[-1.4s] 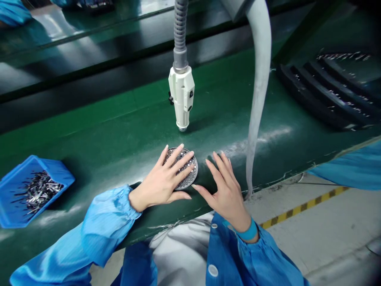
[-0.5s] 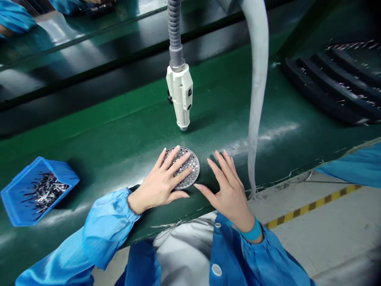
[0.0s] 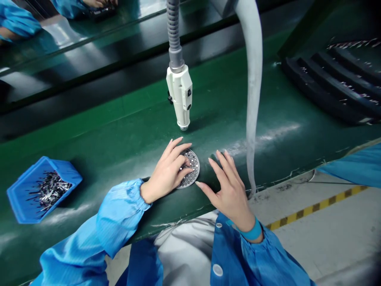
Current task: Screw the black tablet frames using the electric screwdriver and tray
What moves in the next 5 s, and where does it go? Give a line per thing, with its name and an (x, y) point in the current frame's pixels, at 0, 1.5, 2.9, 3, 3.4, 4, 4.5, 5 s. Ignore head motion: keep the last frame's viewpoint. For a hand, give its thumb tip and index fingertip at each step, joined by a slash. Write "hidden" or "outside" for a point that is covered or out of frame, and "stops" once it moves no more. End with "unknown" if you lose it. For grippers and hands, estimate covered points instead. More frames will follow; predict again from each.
left hand: (192, 169)/(187, 167) (191, 159)/(190, 162) (189, 197)/(169, 149) (186, 194)/(173, 148) (174, 192)/(174, 140) (177, 198)/(174, 150) (175, 198)/(174, 155) (175, 198)/(174, 155)
right hand: (200, 183)/(209, 159) (201, 183)/(210, 160) (199, 185)/(205, 160) (195, 187)/(204, 156) (187, 191)/(189, 146) (185, 185)/(181, 171) (185, 174)/(182, 174) (183, 200)/(174, 185)

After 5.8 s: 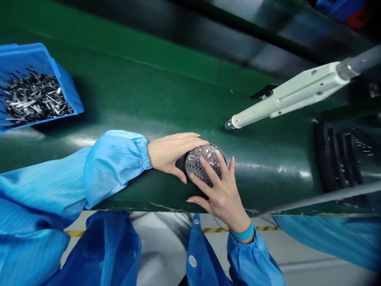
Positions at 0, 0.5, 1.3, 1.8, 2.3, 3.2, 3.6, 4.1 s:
right hand: (189, 197)/(189, 174) (198, 189)/(203, 159) (205, 194)/(206, 166) (201, 192)/(200, 167) (208, 196)/(206, 169) (218, 175)/(214, 172) (209, 168)/(208, 170) (208, 169)/(209, 173)

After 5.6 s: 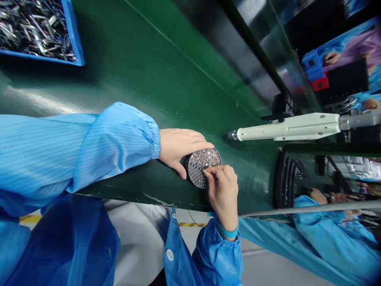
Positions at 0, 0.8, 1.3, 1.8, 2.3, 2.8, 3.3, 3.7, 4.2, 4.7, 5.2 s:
round perforated metal screw tray: (205, 167) (205, 167) (205, 167) (205, 167) (205, 167) (205, 167) (205, 167) (205, 167) (201, 157) (203, 148) (204, 148)
white electric screwdriver: (292, 128) (292, 128) (292, 128) (292, 128) (292, 128) (292, 128) (292, 128) (292, 128) (292, 128) (294, 124) (300, 146)
left hand: (184, 179)/(212, 149) (184, 178)/(211, 149) (185, 178)/(211, 149) (183, 178)/(212, 149) (185, 178)/(212, 150) (185, 178)/(211, 150) (185, 179)/(212, 151) (184, 179)/(214, 151) (178, 153)/(197, 122) (174, 108)/(161, 109) (201, 165)/(209, 128)
right hand: (207, 172)/(206, 174) (210, 172)/(206, 173) (206, 172)/(206, 175) (209, 173)/(207, 172) (205, 172)/(205, 175) (209, 181)/(205, 176) (210, 181)/(205, 174) (210, 180)/(212, 170) (183, 169)/(213, 143) (276, 118)/(310, 119) (285, 134)/(287, 139)

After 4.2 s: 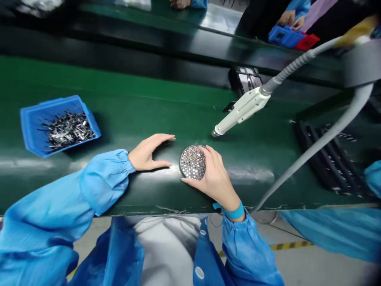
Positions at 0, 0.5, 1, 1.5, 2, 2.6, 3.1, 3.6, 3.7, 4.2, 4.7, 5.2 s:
round perforated metal screw tray: (195, 163) (194, 155) (196, 154) (198, 153) (209, 154) (208, 156) (217, 153) stops
white electric screwdriver: (244, 109) (244, 107) (280, 116) (290, 118) (304, 131) (302, 129) (282, 126) (288, 127) (296, 126) (255, 144) (254, 138) (273, 141)
black tablet frame with silver panel: (246, 82) (246, 82) (246, 82) (246, 82) (246, 82) (246, 82) (230, 78) (210, 74) (206, 74) (149, 154) (159, 154) (177, 153)
left hand: (171, 166)/(176, 138) (156, 136)/(150, 141) (197, 169)/(192, 137) (195, 146)/(189, 132) (213, 149)/(209, 134) (209, 167)/(212, 134) unknown
right hand: (184, 178)/(199, 148) (223, 111)/(253, 97) (256, 114)/(264, 116) (263, 114)/(271, 121) (278, 121)/(277, 124) (273, 119)/(277, 126) (266, 115)/(259, 127) (266, 118)/(265, 128) (270, 120)/(269, 128) (218, 141)/(218, 139) (223, 134)/(222, 134) (238, 137)/(237, 137)

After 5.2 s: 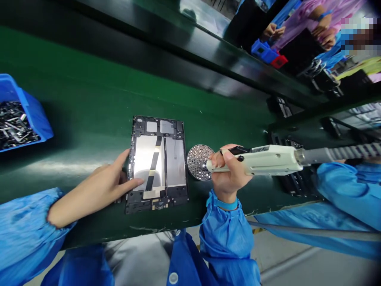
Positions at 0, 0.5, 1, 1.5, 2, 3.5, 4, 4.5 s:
white electric screwdriver: (259, 161) (254, 156) (252, 156) (264, 176) (187, 223) hidden hidden (246, 181)
black tablet frame with silver panel: (158, 163) (158, 162) (158, 162) (163, 159) (164, 152) (159, 171) stops
small thin black metal strip: hidden hidden hidden hidden hidden hidden (8, 118) outside
left hand: (143, 178)/(135, 151) (128, 146)/(123, 126) (126, 148)/(123, 130) (159, 210)/(168, 199) (163, 201)/(168, 188) (36, 125)/(31, 124) (2, 123)/(8, 127) (12, 129)/(8, 111)
right hand: (225, 153)/(225, 153) (222, 149)/(221, 149) (222, 150)/(221, 151) (238, 164)/(235, 159) (175, 211)/(164, 201) unknown

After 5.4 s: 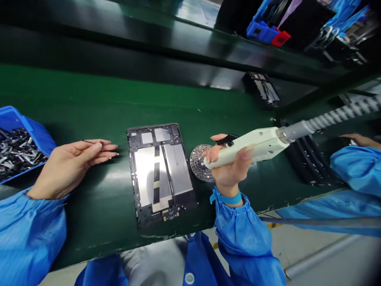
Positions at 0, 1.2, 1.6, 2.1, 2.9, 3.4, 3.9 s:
white electric screwdriver: (247, 149) (243, 133) (145, 96) (107, 82) (116, 81) (112, 84) (108, 89)
small thin black metal strip: (93, 142) (133, 133) (136, 133) (136, 132) (138, 133) stops
left hand: (108, 147)/(109, 146) (128, 135)/(132, 139) (132, 134)/(133, 135) (131, 133)/(135, 136) (131, 135)/(138, 132) (132, 132)/(137, 135) (135, 134)/(137, 135)
right hand: (247, 148)/(217, 141) (266, 129)/(208, 128) (130, 74)/(127, 100) (87, 64)/(96, 91) (94, 61)/(103, 90) (93, 69)/(97, 94) (90, 74)/(97, 98)

